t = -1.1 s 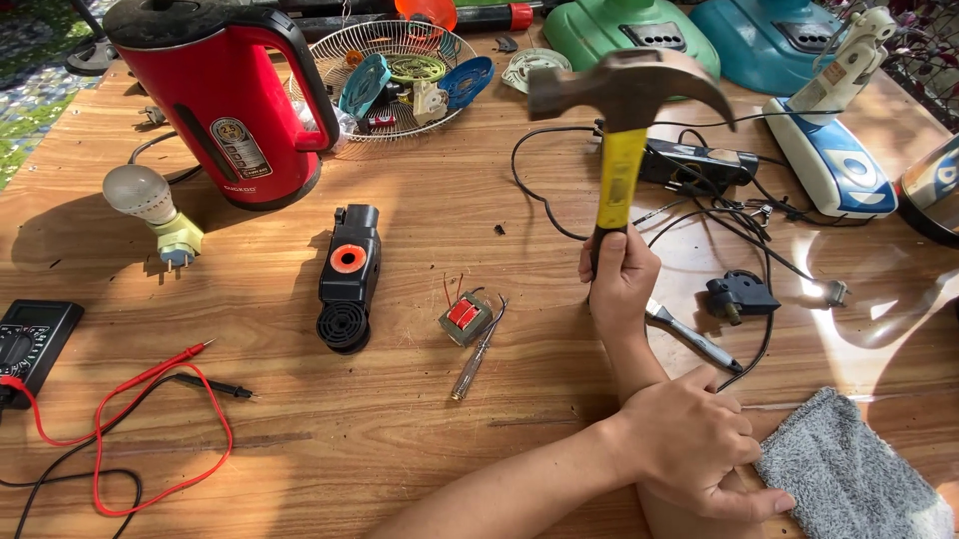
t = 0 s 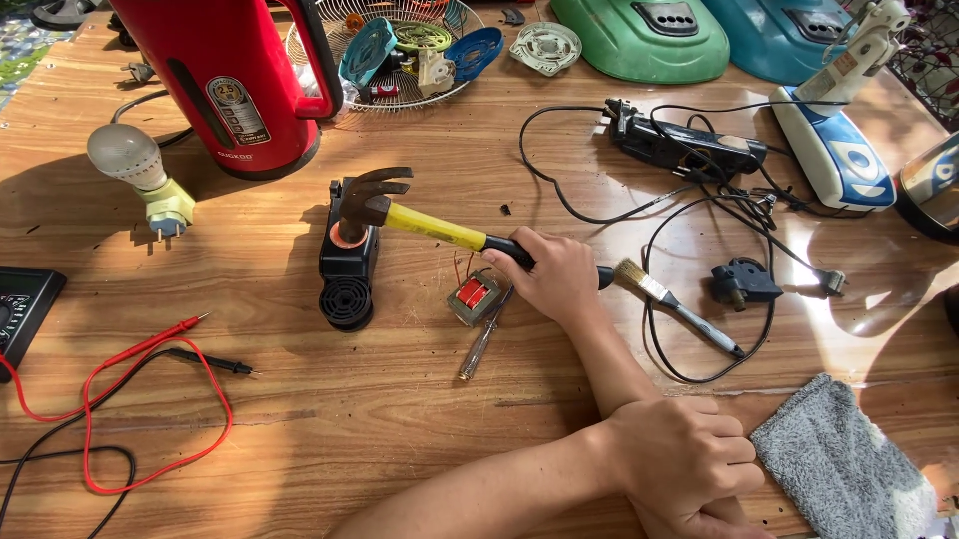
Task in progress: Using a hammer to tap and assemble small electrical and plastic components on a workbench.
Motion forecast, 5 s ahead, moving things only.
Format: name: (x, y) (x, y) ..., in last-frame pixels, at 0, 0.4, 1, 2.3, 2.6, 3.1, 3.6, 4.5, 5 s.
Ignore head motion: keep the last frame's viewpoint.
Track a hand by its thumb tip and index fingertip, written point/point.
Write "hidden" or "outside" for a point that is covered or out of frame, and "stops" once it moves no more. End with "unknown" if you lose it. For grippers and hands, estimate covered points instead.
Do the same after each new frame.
claw hammer with yellow and black handle: (454, 235) (462, 233) (706, 177) (453, 243) (454, 242) (620, 169) (761, 187) (451, 234) (451, 237)
left hand: (756, 538)/(719, 485) (741, 522)/(690, 448) outside/(702, 479) (763, 522)/(702, 469) (728, 473)/(712, 466) (736, 479)/(715, 478) (731, 467)/(719, 480) (727, 457)/(708, 451) (722, 452)/(712, 450)
right hand: (488, 255)/(518, 250) (496, 254)/(527, 256) (685, 226)/(632, 237) (489, 262)/(523, 262) (488, 264)/(522, 261) (623, 214)/(598, 241) (722, 234)/(652, 236) (488, 255)/(520, 254) (488, 257)/(516, 255)

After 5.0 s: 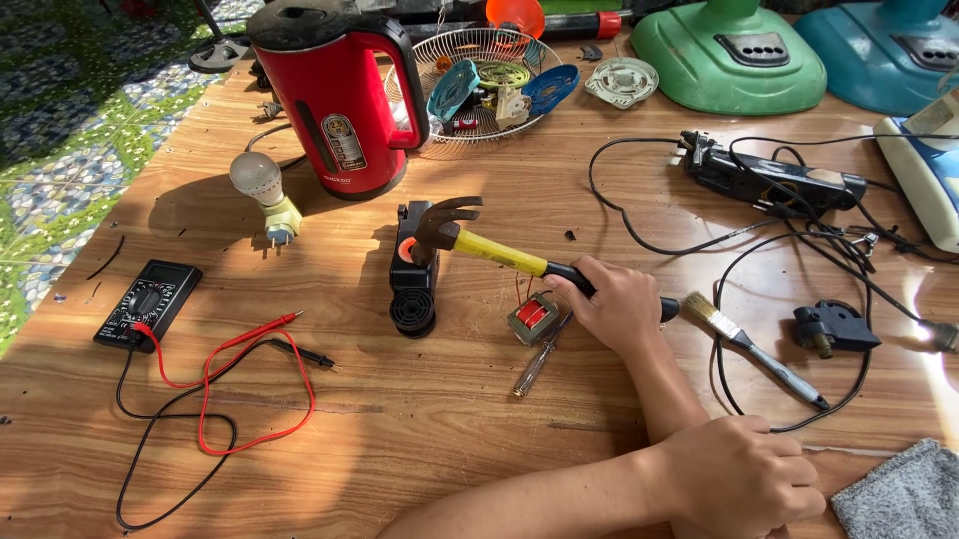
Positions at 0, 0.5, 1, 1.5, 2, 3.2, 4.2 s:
claw hammer with yellow and black handle: (515, 259) (654, 197) (874, 225) (698, 195) (519, 255) (722, 196) (569, 218)
black plastic housing with orange ring: (414, 268) (414, 268) (429, 257) (433, 262) (423, 269) stops
left hand: (796, 511)/(784, 507) (480, 281)/(450, 231) (443, 299)/(403, 240) (450, 303)/(403, 243) (442, 304)/(373, 245) stops
right hand: (550, 280)/(578, 280) (668, 237)/(646, 261) (815, 267)/(741, 264) (695, 240)/(660, 260) (553, 273)/(577, 274) (712, 241)/(671, 256) (597, 251)/(610, 271)

